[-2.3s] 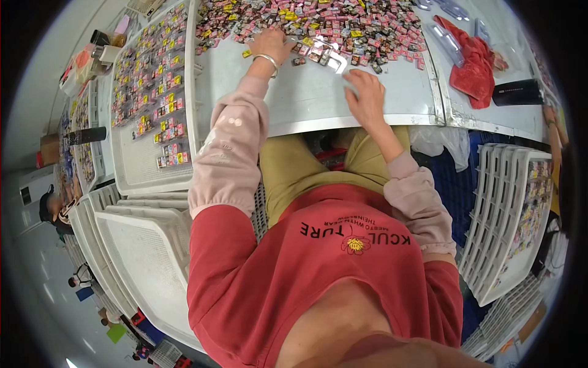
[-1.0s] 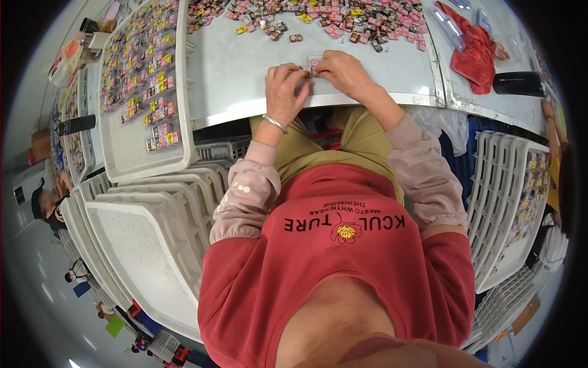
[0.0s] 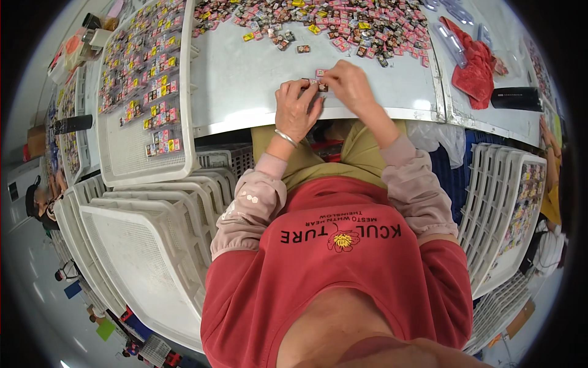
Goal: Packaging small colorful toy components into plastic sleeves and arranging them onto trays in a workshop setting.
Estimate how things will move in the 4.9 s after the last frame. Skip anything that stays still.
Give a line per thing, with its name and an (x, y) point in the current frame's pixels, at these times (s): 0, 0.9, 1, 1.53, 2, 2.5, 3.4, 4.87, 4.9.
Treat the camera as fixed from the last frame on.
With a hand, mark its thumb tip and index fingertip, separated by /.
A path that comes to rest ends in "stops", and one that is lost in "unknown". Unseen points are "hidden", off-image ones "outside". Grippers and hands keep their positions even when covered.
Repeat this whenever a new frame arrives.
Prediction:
yellow toy piece: (314, 29) (314, 29) (314, 29) (314, 29) (314, 29) (306, 35) (324, 90) hidden hidden
black toy piece: hidden (334, 86) (332, 85) (341, 79) (369, 66) stops
left hand: (319, 101)/(317, 85) (321, 101)/(322, 86) (322, 101)/(322, 87) (323, 103)/(323, 86) (320, 103)/(319, 87) (266, 107)/(269, 97) (318, 101)/(320, 88) stops
right hand: (325, 78)/(327, 76) (336, 90)/(335, 81) (332, 91)/(332, 81) (341, 80)/(341, 75) (365, 53)/(366, 46) (314, 34)/(303, 29) (324, 86)/(322, 83) (335, 94)/(334, 89) (335, 94)/(335, 90)

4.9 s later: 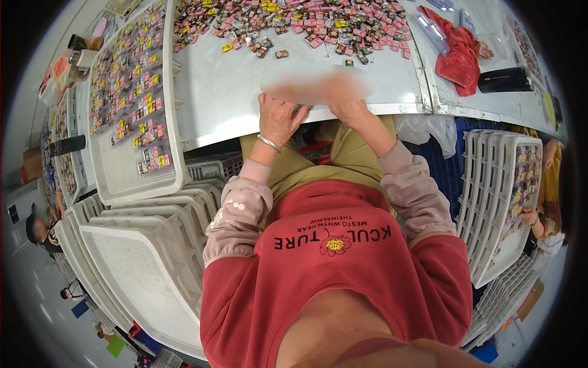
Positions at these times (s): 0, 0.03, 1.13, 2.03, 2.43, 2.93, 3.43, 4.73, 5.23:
dark patterned toy piece: hidden hidden hidden hidden hidden hidden hidden (314, 84) (319, 67)
left hand: (304, 105)/(304, 93) (304, 105)/(304, 93) (246, 113)/(245, 103) (270, 97)/(266, 85) (247, 108)/(247, 98) (302, 104)/(303, 90) (309, 105)/(312, 88) (304, 85)/(304, 81) (310, 62)/(308, 56)
right hand: (318, 96)/(318, 92) (318, 96)/(318, 92) (314, 44)/(313, 36) (350, 68)/(348, 57) (352, 71)/(351, 57) (318, 95)/(307, 90) (330, 95)/(322, 88) (318, 78)/(315, 74) (318, 60)/(318, 54)

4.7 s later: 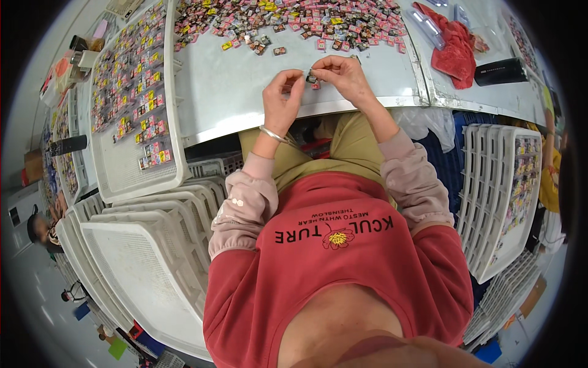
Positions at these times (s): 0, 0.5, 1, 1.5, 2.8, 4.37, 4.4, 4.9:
dark patterned toy piece: (311, 78) (315, 63) (323, 82) (315, 85) (309, 85) stops
left hand: (302, 80)/(301, 76) (307, 57)/(305, 53) (300, 82)/(298, 69) (307, 102)/(310, 87) (294, 93)/(298, 80) (309, 100)/(313, 87) (309, 100)/(312, 87) (277, 86)/(279, 70)
right hand: (315, 73)/(312, 70) (314, 56)/(314, 50) (328, 86)/(322, 76) (324, 85)/(318, 85) (322, 49)/(320, 41) (332, 86)/(319, 80) (331, 89)/(317, 84) (337, 92)/(319, 84)

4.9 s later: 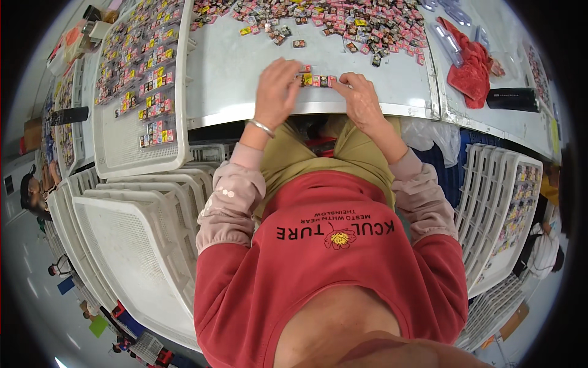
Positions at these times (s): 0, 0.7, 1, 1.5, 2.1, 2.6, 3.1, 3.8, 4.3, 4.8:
brown toy piece: hidden hidden hidden hidden hidden hidden hidden (346, 50) (329, 68) (317, 70)
left hand: (292, 80)/(295, 64) (310, 95)/(311, 86) (310, 97)/(312, 90) (308, 94)/(309, 87) (306, 96)/(310, 87) (305, 97)/(310, 86) (310, 95)/(311, 78) (298, 88)/(298, 76) (303, 93)/(307, 75) (311, 98)/(314, 79)
right hand: (350, 94)/(334, 84) (304, 68)/(301, 64) (305, 73)/(303, 68) (313, 63)/(310, 58) (308, 56)/(306, 55) (342, 27)/(347, 20) (323, 55)/(321, 51) (353, 52)/(347, 42) (331, 69)/(327, 62) (318, 71)/(316, 66)

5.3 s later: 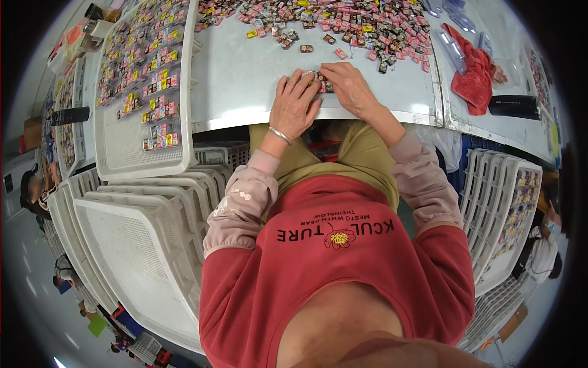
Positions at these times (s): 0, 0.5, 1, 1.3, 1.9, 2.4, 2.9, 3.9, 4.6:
clear plastic sleeve with toy pieces: (313, 82) (315, 84) (309, 84) (309, 84) (308, 75) (276, 66) (272, 68) (239, 45) (123, 59)
yellow toy piece: hidden hidden (308, 86) (308, 86) (307, 76) (276, 69) (272, 71) (238, 48) hidden
pink toy piece: (323, 87) (323, 87) (323, 87) (323, 87) (319, 79) (283, 71) (278, 74) (240, 48) hidden
dark patterned toy piece: (331, 88) (331, 88) (331, 88) (331, 88) (328, 80) (293, 72) (287, 74) (248, 47) hidden
pink toy piece: (339, 88) (339, 88) (339, 88) (339, 88) (337, 81) (304, 74) (297, 75) (259, 45) hidden
brown toy piece: (320, 74) (317, 75) (316, 74) (316, 74) (317, 65) (289, 54) (284, 57) (248, 31) hidden
left hand: (317, 101)/(319, 82) (317, 101)/(317, 81) (266, 83)/(264, 69) (278, 88)/(269, 82) (271, 73)/(279, 70) (234, 70)/(267, 54) (222, 76)/(259, 57) (204, 57)/(226, 37) (109, 72)/(116, 62)
right hand: (333, 82)/(322, 70) (344, 86)/(323, 73) (339, 78)/(330, 60) (336, 98)/(336, 71) (333, 90)/(336, 67) (295, 44)/(289, 45) (280, 46)/(281, 51) (327, 62)/(323, 62) (329, 65)/(325, 64)

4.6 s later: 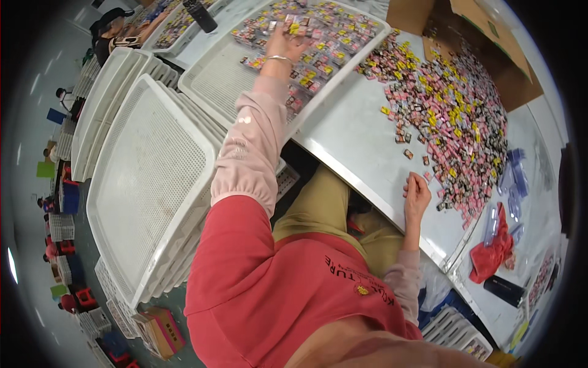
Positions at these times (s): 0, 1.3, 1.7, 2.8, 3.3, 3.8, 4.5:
clear plastic sleeve with toy pieces: (296, 28) (258, 65) hidden hidden hidden hidden hidden
empty clear plastic sleeve: hidden hidden hidden (496, 225) (427, 196) stops
left hand: (278, 24)/(289, 23) (249, 58)/(249, 62) (254, 63)/(253, 57) (365, 90)/(367, 85) (379, 136)/(381, 134) (409, 152)/(406, 142) (414, 162)/(419, 156)
right hand: (412, 177)/(410, 173) (412, 180)/(410, 176) (409, 178)/(409, 175) (492, 232)/(492, 233) (400, 201)/(399, 189) (425, 153)/(426, 146) (425, 170)/(429, 166)

